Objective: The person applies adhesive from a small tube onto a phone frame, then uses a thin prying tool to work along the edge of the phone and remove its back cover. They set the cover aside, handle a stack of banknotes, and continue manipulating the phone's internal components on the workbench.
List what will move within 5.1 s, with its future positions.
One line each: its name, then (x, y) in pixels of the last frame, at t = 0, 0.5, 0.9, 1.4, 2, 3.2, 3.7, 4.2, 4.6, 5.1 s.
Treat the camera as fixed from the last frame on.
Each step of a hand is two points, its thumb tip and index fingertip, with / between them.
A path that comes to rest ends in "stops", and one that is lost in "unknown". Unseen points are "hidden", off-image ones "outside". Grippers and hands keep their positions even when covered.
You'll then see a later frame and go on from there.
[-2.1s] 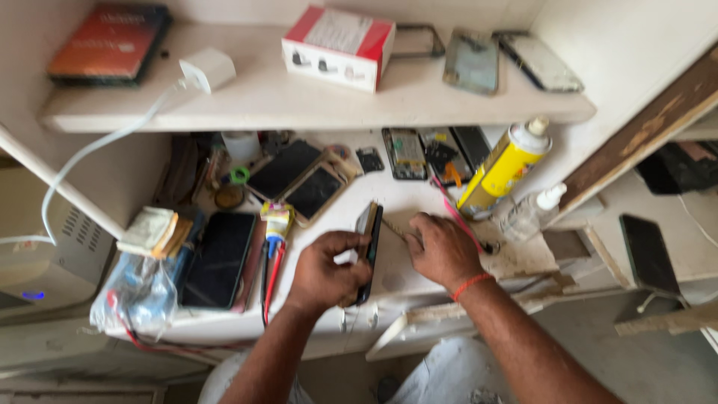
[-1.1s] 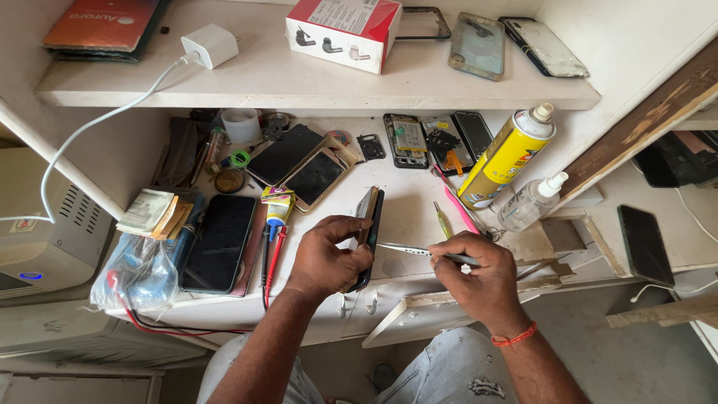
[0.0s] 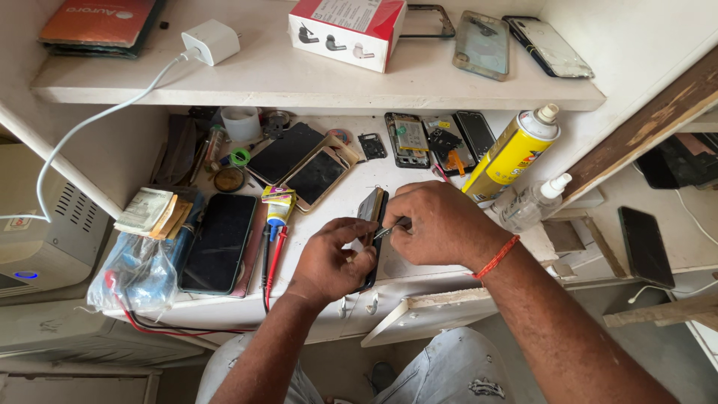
phone body with grey inner plate and brown rim: (370, 230) (358, 228) (352, 225) (372, 235) (369, 236) (377, 242) (370, 249) (361, 226) (367, 222) (367, 224)
metal tweezers: (388, 229) (393, 212) (404, 191) (379, 185) (382, 188) (390, 202) (385, 225) (403, 209) hidden hidden
left hand: (371, 253)/(377, 225) (357, 261)/(346, 214) (349, 256)/(338, 219) (360, 254)/(357, 227) (341, 242)/(345, 236) (353, 266)/(355, 257) (332, 279)/(342, 245) (339, 241)/(344, 250) (346, 256)/(343, 241) (344, 245)/(342, 242)
right hand: (400, 232)/(395, 228) (401, 212)/(395, 207) (408, 194)/(403, 184) (392, 199)/(385, 192) (406, 211)/(406, 204) (398, 249)/(404, 222) (402, 252)/(399, 239) (401, 223)/(402, 214) (416, 216)/(414, 215) (414, 221)/(414, 219)

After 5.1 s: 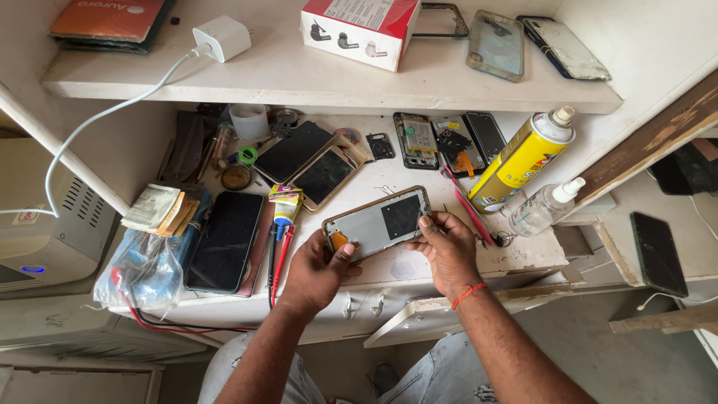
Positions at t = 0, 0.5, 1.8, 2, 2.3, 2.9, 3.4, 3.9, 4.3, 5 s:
phone body with grey inner plate and brown rim: (376, 224) (379, 228) (349, 225) (342, 220) (336, 210) (389, 186) (555, 165) (587, 47) (572, 42) (569, 46)
metal tweezers: hidden hidden (408, 229) (398, 214) (394, 208) (392, 216) (390, 224) stops
left hand: (352, 246)/(350, 243) (353, 244)/(351, 243) (315, 235)/(318, 235) (317, 240)/(318, 231) (331, 237)/(322, 227) (385, 260)/(363, 242) (352, 259)/(340, 260) stops
right hand: (424, 223)/(423, 221) (415, 223)/(415, 219) (399, 241)/(404, 217) (389, 246)/(391, 234) (386, 246)/(390, 228) (412, 224)/(406, 205) (649, 153)/(622, 144) (653, 39)/(655, 43) (585, 87)/(595, 63) (436, 225)/(427, 219)

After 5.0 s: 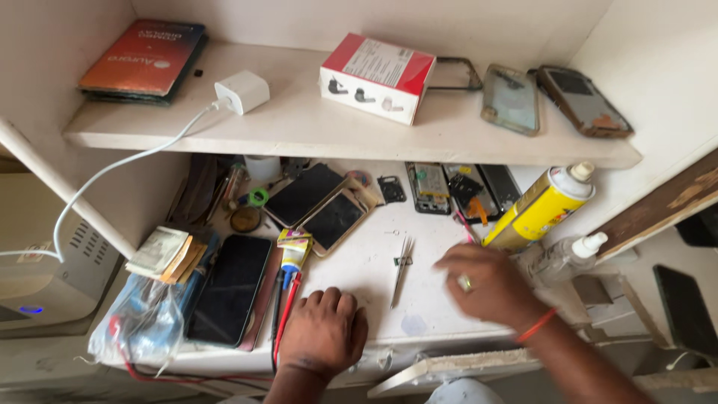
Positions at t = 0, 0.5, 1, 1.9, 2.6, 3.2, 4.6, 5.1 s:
phone midframe with exposed components: (430, 187) (430, 187) (424, 181) (442, 235) (445, 270) (422, 274) (410, 281) (410, 281)
flat phone battery with yellow edges: (432, 182) (432, 182) (427, 177) (447, 233) (453, 267) (433, 272) (426, 262) (452, 261)
left hand: (360, 315)/(347, 313) (362, 317)/(349, 311) (363, 318)/(349, 316) (363, 317)/(348, 314) (410, 291)/(414, 259) (371, 253)/(372, 230) (400, 337)/(379, 289) (399, 335)/(378, 290)
right hand: (450, 276)/(440, 269) (415, 221)/(437, 191) (408, 204)/(442, 186) (433, 263)/(470, 238) (437, 301)/(474, 268) (412, 312)/(453, 271) (439, 261)/(440, 261) (459, 268)/(462, 255)

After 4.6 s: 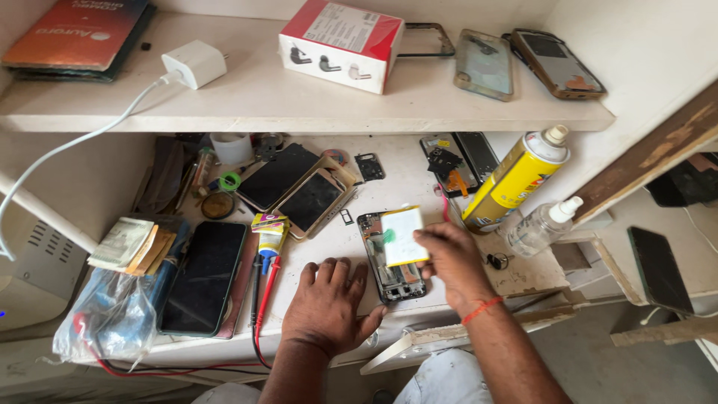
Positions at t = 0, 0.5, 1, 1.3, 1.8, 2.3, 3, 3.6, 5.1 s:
phone midframe with exposed components: (390, 259) (390, 259) (390, 259) (384, 249) (398, 234) (383, 234) (330, 244) (338, 245) (336, 244)
flat phone battery with yellow edges: (404, 236) (430, 233) (421, 232) stops
silver display panel with orange flex cable: (449, 164) (449, 164) (449, 164) (449, 164) (449, 164) (449, 164) (449, 164) (439, 152) (402, 160)
small black circuit board cover: (444, 162) (444, 162) (444, 162) (444, 162) (444, 162) (444, 162) (444, 162) (437, 158) (402, 165)
left hand: (382, 312)/(359, 266) (381, 310)/(359, 268) (381, 311)/(357, 268) (381, 312)/(361, 267) (382, 310)/(357, 266) (365, 292)/(350, 264) (324, 243)/(320, 271) (333, 247)/(323, 272) (332, 246)/(323, 271)
right hand: (418, 235)/(420, 235) (438, 241)/(441, 228) (398, 265)/(417, 238) (371, 279)/(406, 249) (404, 261)/(406, 245) (382, 268)/(400, 228) (352, 271)/(362, 227) (440, 181)/(451, 172) (400, 185)/(428, 172)

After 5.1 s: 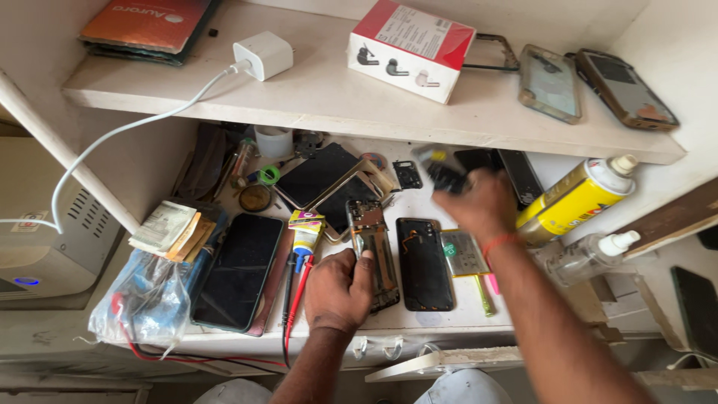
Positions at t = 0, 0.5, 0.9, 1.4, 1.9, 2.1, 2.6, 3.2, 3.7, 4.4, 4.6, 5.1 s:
phone midframe with exposed components: (372, 252) (370, 254) (371, 254) (371, 254) (369, 255) (369, 256) (362, 258) (356, 245) (351, 250) (360, 251) (354, 244) (363, 233)
silver display panel with orange flex cable: (444, 172) (430, 239) (437, 246) (445, 234) (485, 204) (488, 216) (470, 255) (375, 332) (361, 359) (366, 353) (376, 317) (373, 303)
small black circuit board cover: (447, 177) (440, 255) (439, 252) (434, 258) stops
left hand: (368, 254)/(355, 278) (365, 256)/(353, 278) (366, 255)/(355, 279) (366, 255)/(354, 279) (365, 257)/(353, 279) (367, 258)/(353, 277) (353, 259)/(353, 266) (349, 262)/(343, 276) (346, 271)/(353, 277) (346, 260)/(346, 277) (352, 257)/(345, 271) (360, 266)/(348, 270)
right hand: (439, 198)/(468, 186) (435, 278)/(464, 239) (448, 265)/(460, 233) (473, 236)/(464, 220) (515, 225)/(520, 205) (507, 243)/(504, 230) (473, 269)/(475, 256) (363, 282)/(365, 284) (352, 306)/(356, 306) (362, 298)/(367, 290) (372, 269)/(369, 267) (365, 258)/(362, 264)

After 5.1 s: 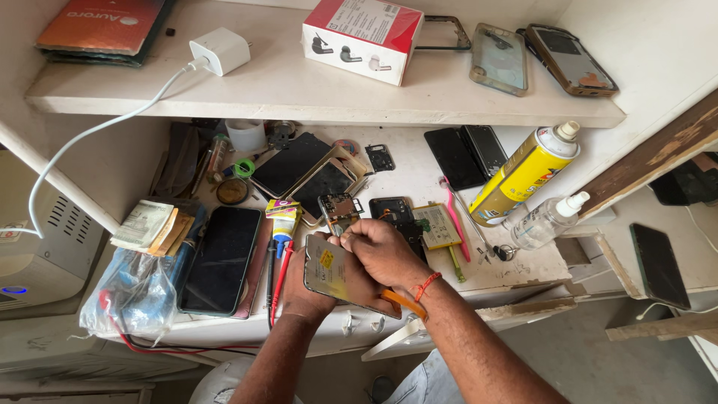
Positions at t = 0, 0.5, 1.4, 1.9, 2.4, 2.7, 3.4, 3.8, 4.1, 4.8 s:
phone midframe with exposed components: (341, 217) (338, 214) (350, 233) (347, 232) (351, 235) (351, 236) (347, 243) stops
silver display panel with orange flex cable: (350, 277) (362, 268) (366, 341) (364, 339) (363, 340) (380, 319) (375, 325) (371, 358) (372, 354) (369, 327)
left hand: (341, 247)/(330, 253) (329, 231)/(325, 251) (350, 252)/(332, 250) (351, 251)/(331, 250) (351, 251)/(333, 244) (350, 248)/(334, 244) (342, 252)/(332, 232) (345, 255)/(329, 225) stops
right hand: (343, 239)/(342, 246) (366, 230)/(362, 242) (357, 291)/(367, 284) (360, 278)/(372, 273) (364, 276)/(372, 276) (383, 264)/(386, 267) (380, 269)/(385, 271) (362, 286)/(362, 275) (358, 292)/(354, 278) (360, 271)/(364, 270)

